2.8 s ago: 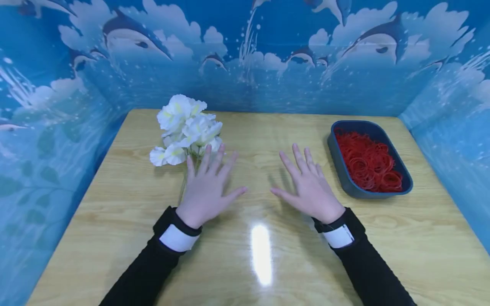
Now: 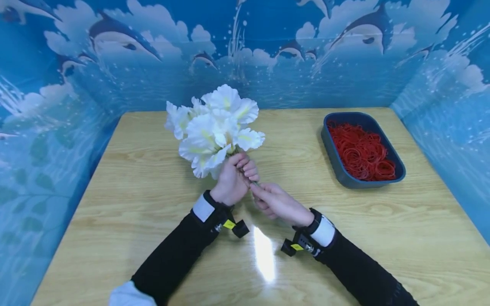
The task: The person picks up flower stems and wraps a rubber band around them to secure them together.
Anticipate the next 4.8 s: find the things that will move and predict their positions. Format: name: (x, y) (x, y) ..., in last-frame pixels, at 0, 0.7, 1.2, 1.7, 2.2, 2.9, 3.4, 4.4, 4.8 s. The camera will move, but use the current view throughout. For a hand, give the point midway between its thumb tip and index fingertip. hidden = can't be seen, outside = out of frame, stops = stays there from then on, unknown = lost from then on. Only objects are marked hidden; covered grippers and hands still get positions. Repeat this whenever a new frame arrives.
bunch of white flowers with green stems: (222, 143) (215, 144) (214, 143) (217, 146) (212, 145) (209, 145) (209, 145) (199, 144) (199, 145)
red rubber band: hidden hidden hidden hidden hidden hidden (354, 139) (306, 181) (289, 197)
left hand: (241, 160) (235, 148) (236, 147) (236, 153) (232, 151) (231, 151) (230, 150) (221, 146) (222, 147)
right hand: (254, 195) (256, 197) (257, 195) (259, 197) (286, 172) (351, 145) (357, 133) (314, 178) (295, 195)

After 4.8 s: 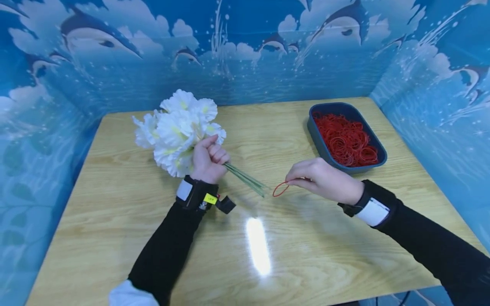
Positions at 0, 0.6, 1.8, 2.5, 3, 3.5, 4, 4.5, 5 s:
bunch of white flowers with green stems: (188, 142) (189, 142) (191, 142) (190, 141) (190, 141) (194, 139) (177, 144) (156, 148) (158, 145)
red rubber band: (281, 189) (269, 188) (253, 177) (246, 170) (249, 168) (252, 167) (250, 157) (236, 155) (239, 157)
left hand: (211, 143) (212, 143) (213, 145) (213, 144) (213, 145) (218, 144) (202, 143) (181, 140) (191, 140)
right hand: (286, 186) (273, 183) (252, 171) (245, 164) (251, 160) (255, 155) (253, 149) (235, 165) (237, 165)

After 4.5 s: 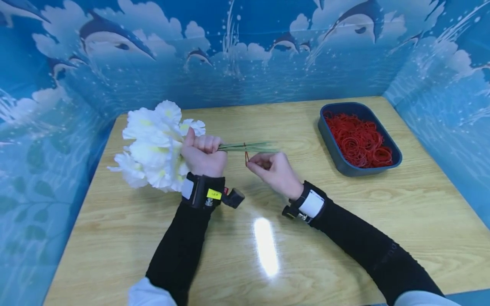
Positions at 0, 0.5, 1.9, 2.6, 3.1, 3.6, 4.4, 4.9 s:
bunch of white flowers with green stems: (168, 148) (171, 145) (217, 143) (212, 140) (183, 138) (160, 145) (144, 138) (178, 133)
red rubber band: (247, 155) (250, 157) (282, 145) (278, 150) (256, 144) (233, 142) (232, 150) (242, 157)
left hand: (193, 140) (203, 140) (239, 149) (226, 142) (198, 134) (174, 134) (180, 132) (206, 141)
right hand: (246, 165) (248, 165) (296, 90) (294, 106) (278, 131) (248, 159) (244, 176) (258, 172)

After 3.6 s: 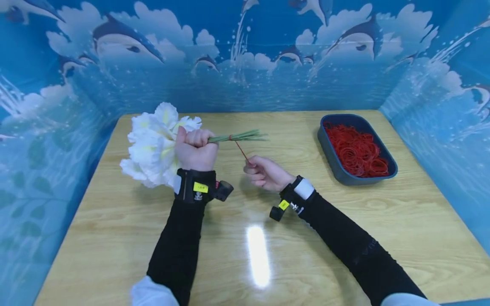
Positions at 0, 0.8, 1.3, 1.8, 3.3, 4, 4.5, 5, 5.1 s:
bunch of white flowers with green stems: (168, 145) (153, 138) (182, 136) hidden (183, 141) (158, 147) (157, 144) (177, 139) (179, 139)
red rubber band: (238, 146) (238, 154) (248, 161) (266, 159) (251, 149) (228, 150) (231, 153) (231, 154) (235, 154)
left hand: (182, 136) (188, 134) (209, 145) unknown
right hand: (252, 163) (249, 180) (263, 175) (286, 142) (263, 149) (239, 184) (234, 179) (239, 154) (244, 146)

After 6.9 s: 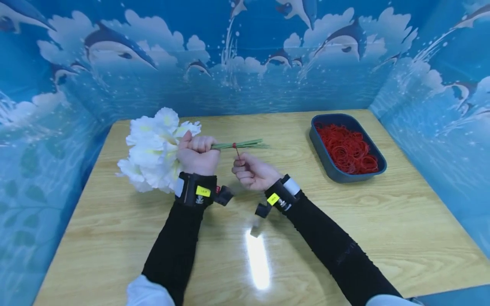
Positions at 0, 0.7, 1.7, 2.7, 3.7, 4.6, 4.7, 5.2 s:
bunch of white flowers with green stems: (168, 150) (163, 143) (189, 132) (190, 135) (190, 135) (199, 132) (201, 133) (211, 135)
red rubber band: (236, 149) (236, 158) (256, 160) (246, 165) (247, 171) (252, 176) (254, 176) (257, 176)
left hand: (192, 140) (196, 141) (213, 138) (206, 138) (204, 137) (213, 138) (216, 139) (226, 143)
right hand: (239, 160) (237, 169) (272, 137) (268, 169) (267, 183) (258, 169) (258, 167) (253, 160)

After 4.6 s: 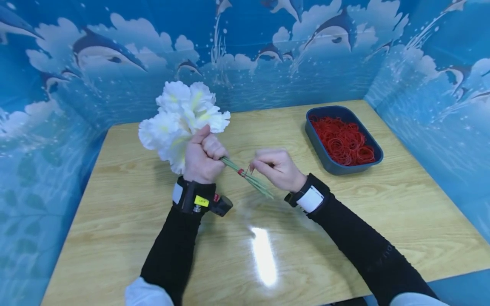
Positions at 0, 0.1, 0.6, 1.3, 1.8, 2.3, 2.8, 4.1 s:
bunch of white flowers with green stems: (188, 132) (191, 132) (202, 133) (197, 133) (200, 133) (213, 130) (221, 128) (239, 148)
red rubber band: (243, 173) (246, 173) (249, 172) (245, 176) (245, 178) (247, 189) stops
left hand: (203, 136) (206, 137) (218, 141) (213, 140) (217, 141) (225, 145) (242, 141) (177, 150)
right hand: (250, 165) (249, 164) (244, 157) (244, 171) (244, 176) (241, 184) (243, 186) (243, 191)

